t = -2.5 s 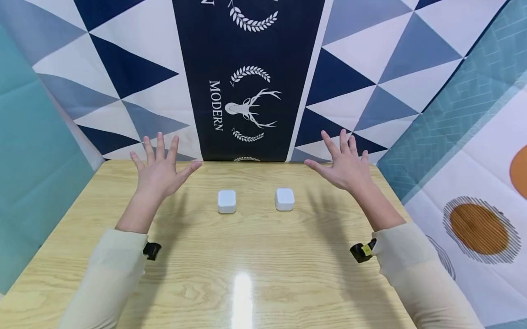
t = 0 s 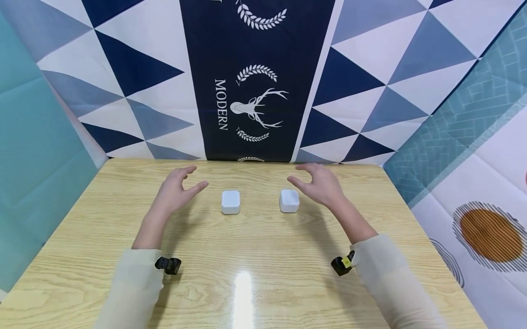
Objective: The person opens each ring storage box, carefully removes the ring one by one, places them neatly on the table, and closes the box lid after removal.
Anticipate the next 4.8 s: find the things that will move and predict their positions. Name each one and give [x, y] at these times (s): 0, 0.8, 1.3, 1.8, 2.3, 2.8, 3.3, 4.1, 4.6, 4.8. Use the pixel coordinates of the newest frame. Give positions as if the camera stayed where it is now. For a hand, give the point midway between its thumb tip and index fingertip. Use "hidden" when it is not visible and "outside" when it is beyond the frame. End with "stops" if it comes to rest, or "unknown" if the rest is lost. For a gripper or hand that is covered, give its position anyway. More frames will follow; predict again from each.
left hand: [209, 174] [217, 185] [219, 189] [223, 193] [226, 196] [229, 199] [230, 200] [231, 202] stops
right hand: [301, 173] [289, 180] [281, 185] [275, 190] [269, 192] [264, 196] [258, 198] [250, 200] stops

